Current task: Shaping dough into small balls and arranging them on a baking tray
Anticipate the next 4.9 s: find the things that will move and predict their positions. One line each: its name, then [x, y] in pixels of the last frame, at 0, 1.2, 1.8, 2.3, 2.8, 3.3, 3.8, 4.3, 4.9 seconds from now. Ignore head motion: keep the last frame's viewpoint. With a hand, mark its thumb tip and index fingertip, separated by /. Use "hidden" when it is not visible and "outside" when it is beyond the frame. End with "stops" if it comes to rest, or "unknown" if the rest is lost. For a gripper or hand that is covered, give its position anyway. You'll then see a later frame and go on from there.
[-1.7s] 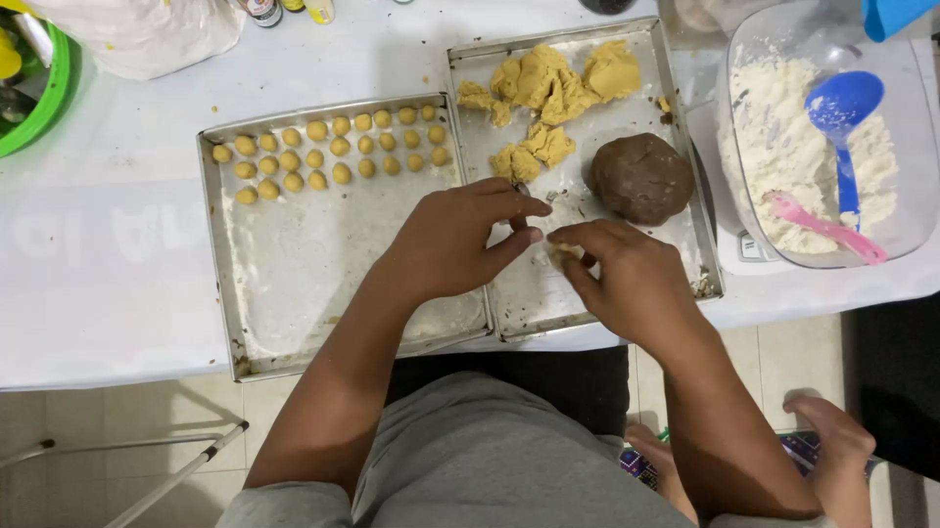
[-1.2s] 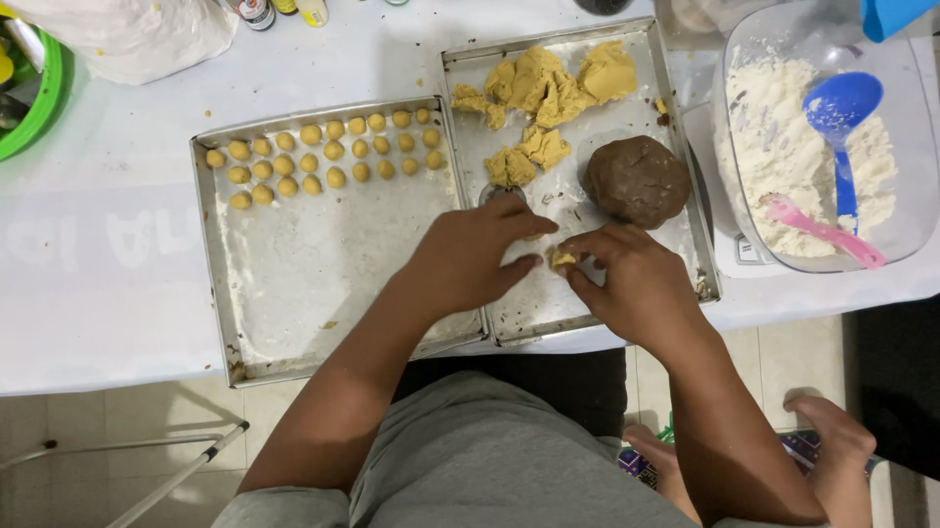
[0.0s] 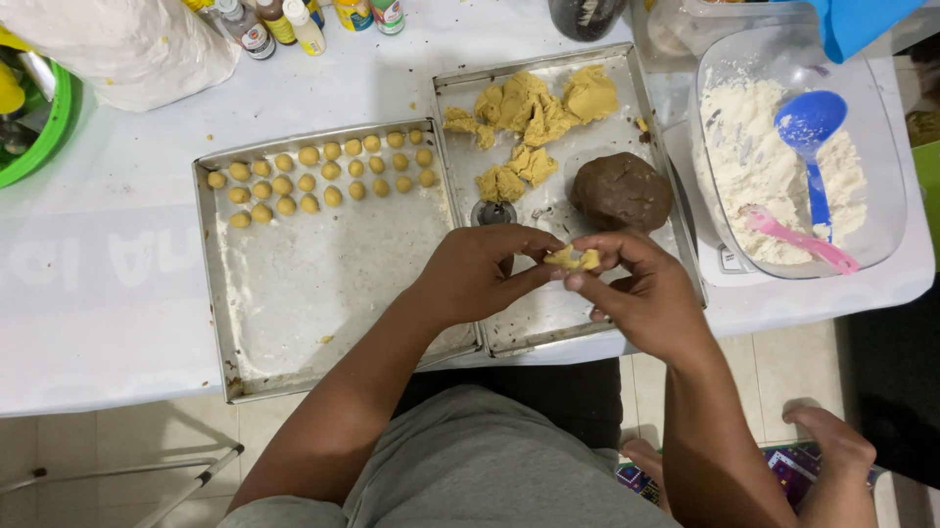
small yellow dough ball: [562, 258] hidden [434, 212] [443, 214] [454, 215] hidden hidden hidden hidden
small yellow dough ball: [587, 260] hidden hidden [539, 300] [539, 300] hidden hidden hidden hidden
tiny yellow dough scrap: hidden hidden hidden [522, 245] [486, 208] hidden hidden hidden hidden
left hand: [554, 264]/[559, 245] [362, 133]/[445, 96] [390, 145]/[433, 142] [353, 156]/[421, 163] [366, 158]/[463, 127] [427, 149]/[478, 158] [382, 154]/[466, 129] [335, 142]/[421, 86] [288, 151]/[388, 72]
right hand: [573, 280]/[577, 244] [390, 251]/[371, 171] [467, 249]/[444, 176] [543, 266]/[532, 242] [493, 220]/[485, 202] [474, 231]/[460, 225] [440, 229]/[419, 159] [435, 298]/[388, 257] [439, 281]/[402, 238]

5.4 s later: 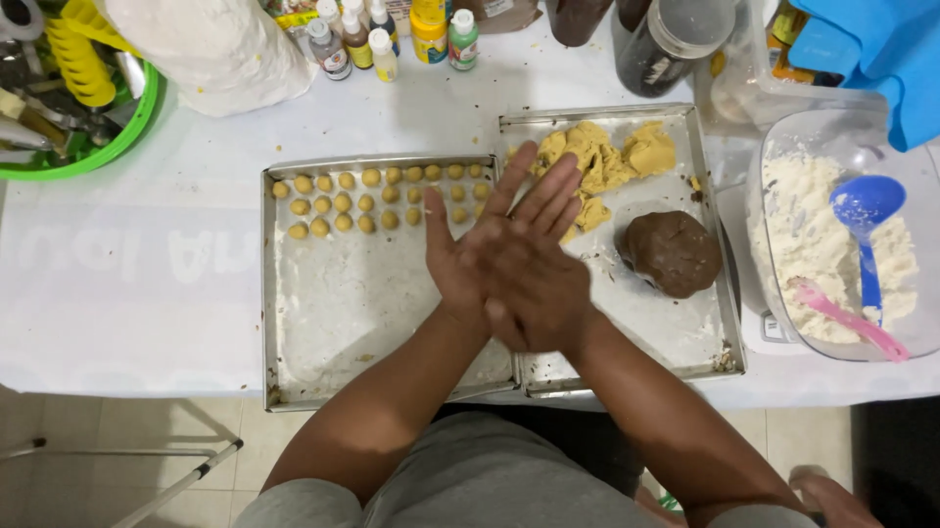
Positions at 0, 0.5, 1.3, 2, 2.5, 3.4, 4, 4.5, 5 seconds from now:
small yellow dough ball: hidden [486, 231] [481, 254] [476, 274] hidden hidden [494, 250] [377, 256] [279, 261]
left hand: [428, 189]/[534, 147] [373, 179]/[471, 115] [408, 178]/[509, 134] [378, 176]/[478, 121] [403, 176]/[513, 134] [406, 178]/[508, 139] [472, 165]/[530, 181] [372, 296]/[360, 285] [287, 273]/[287, 260]
right hand: [495, 303]/[468, 266] [521, 276]/[492, 229] [496, 348]/[454, 309] [498, 348]/[458, 312] [519, 291]/[491, 246] [483, 320]/[449, 275] [586, 293]/[570, 253] [592, 278]/[572, 271] [571, 261]/[552, 272]

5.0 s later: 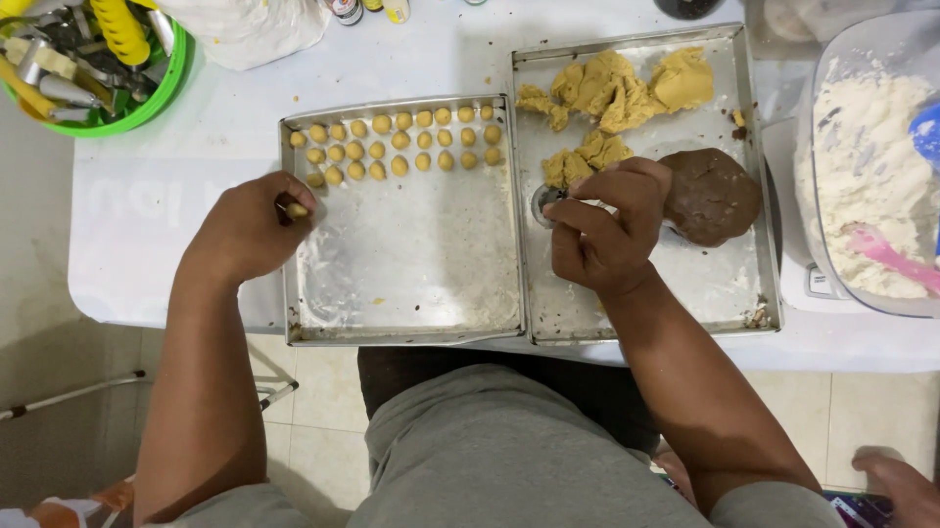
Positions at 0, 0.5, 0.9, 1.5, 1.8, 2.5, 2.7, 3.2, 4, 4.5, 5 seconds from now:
small yellow dough ball: [297, 210] [287, 167] [305, 165] stops
small yellow dough ball: hidden hidden [598, 299] [598, 299] [603, 303] [532, 267] [569, 300] [559, 243] [440, 213] hidden hidden
left hand: [303, 221]/[305, 209] [286, 180]/[287, 162] [292, 172]/[293, 159] [331, 155]/[330, 132] [503, 203]/[508, 187] [495, 196]/[502, 189] [498, 199]/[507, 195] [425, 194]/[540, 156] [386, 155]/[465, 121] [382, 158]/[474, 114] [363, 153]/[453, 97]
right hand: [571, 206]/[550, 218] [569, 203]/[546, 219] [572, 204]/[550, 220] [655, 219]/[642, 219] [609, 323]/[605, 288] [543, 278]/[535, 262] [576, 311]/[569, 300] [580, 257]/[572, 212] [475, 270]/[445, 232] [482, 251]/[459, 200] [478, 324]/[441, 262]

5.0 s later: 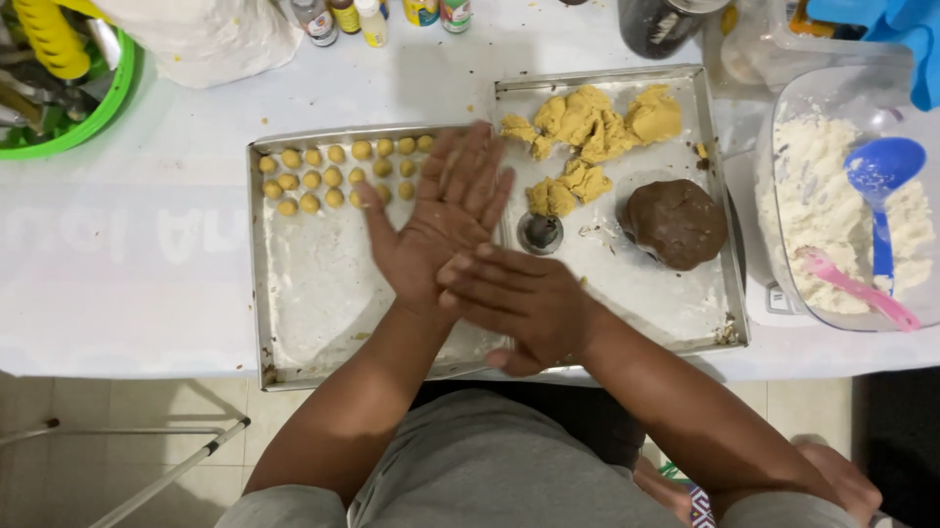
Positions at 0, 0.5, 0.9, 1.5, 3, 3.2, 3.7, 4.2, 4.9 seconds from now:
small yellow dough ball: hidden hidden hidden [458, 242] [368, 268] [322, 258] [303, 232] [482, 214] [487, 212]
left hand: [356, 185]/[451, 131] [408, 190]/[514, 158] [425, 176]/[535, 166] [382, 174]/[463, 134] [384, 271]/[387, 260] [330, 267]/[341, 251] [319, 240]/[309, 219] [477, 224]/[481, 211] [483, 214]/[475, 212]
right hand: [485, 364]/[444, 300] [468, 323]/[442, 271] [480, 303]/[467, 228] [481, 308]/[464, 250] [628, 250]/[625, 240] [689, 275]/[701, 276] [677, 281]/[680, 279] [665, 274]/[672, 272] [728, 410]/[741, 407]

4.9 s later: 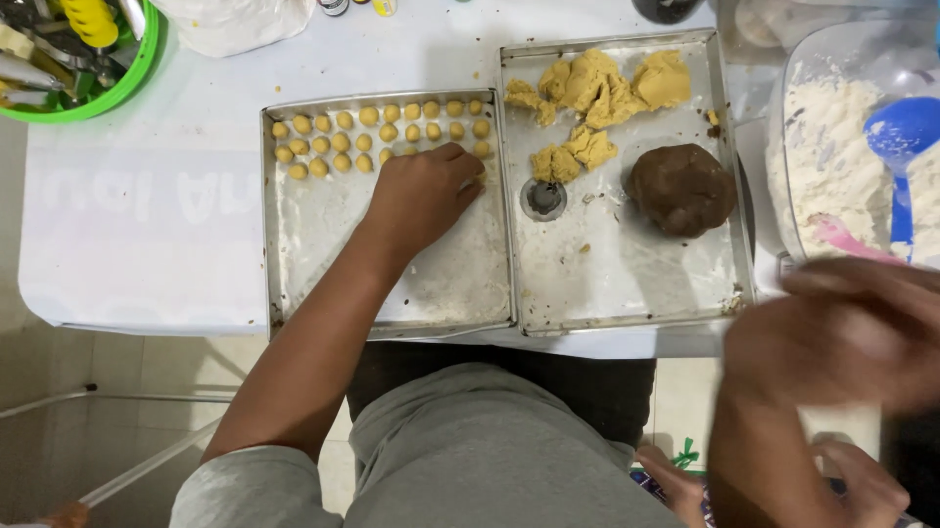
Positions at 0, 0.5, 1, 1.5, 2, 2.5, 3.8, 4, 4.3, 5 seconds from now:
small yellow dough ball: hidden hidden hidden hidden hidden hidden [538, 174] [550, 155] [567, 214] [540, 247]
left hand: [478, 179]/[471, 177] [468, 174]/[469, 164] [476, 177]/[478, 166] [439, 213]/[437, 186] [391, 247]/[386, 223] [398, 244]/[402, 225] [480, 233]/[478, 223] [486, 225]/[487, 215] [530, 235]/[540, 181] [533, 253]/[540, 232]
right hand: [720, 370]/[733, 367] [661, 511]/[628, 484] [651, 480]/[642, 454] [797, 494]/[802, 488] outside/[789, 471] [798, 516]/[800, 451] [545, 185]/[532, 168] [553, 171]/[539, 144] [560, 228]/[571, 194] [553, 265]/[552, 236]

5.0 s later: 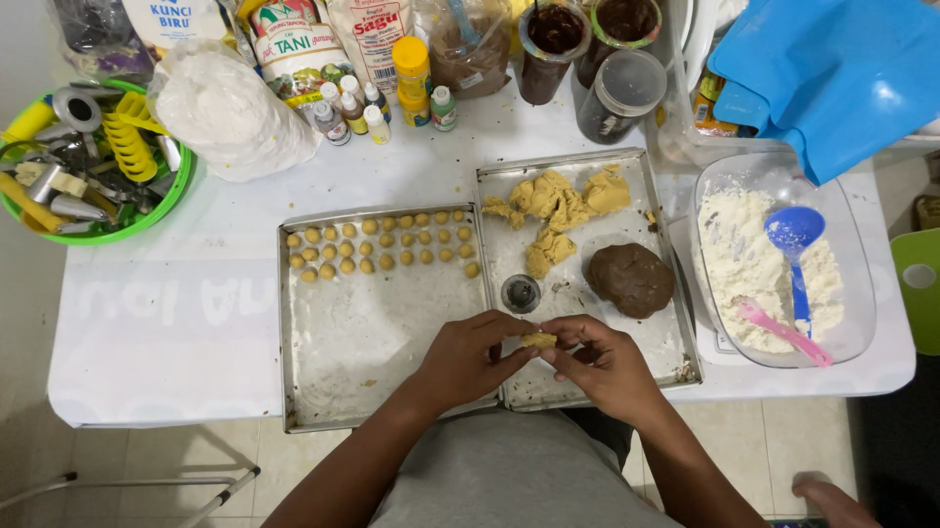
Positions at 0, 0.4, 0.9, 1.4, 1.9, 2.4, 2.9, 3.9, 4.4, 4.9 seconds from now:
small yellow dough ball: [536, 340] [532, 356] [527, 351] [532, 337] [542, 348] hidden hidden hidden hidden [452, 345]
small yellow dough piece: hidden [550, 355] [565, 348] [567, 334] [550, 300] stops
left hand: [531, 349]/[536, 331] [532, 366]/[536, 349] [533, 359]/[540, 349] [539, 341]/[542, 331] [533, 332]/[543, 299] [435, 278]/[511, 260] [393, 275]/[475, 240] [406, 272]/[481, 252] [398, 275]/[480, 258] [384, 280]/[460, 260]
right hand: [548, 354]/[545, 328] [545, 361]/[542, 349] [574, 340]/[555, 335] [558, 339]/[553, 320] [539, 353]/[539, 330] [473, 395]/[457, 337] [496, 383]/[469, 339] [481, 388]/[459, 352] [472, 385]/[450, 342] [476, 390]/[445, 355]

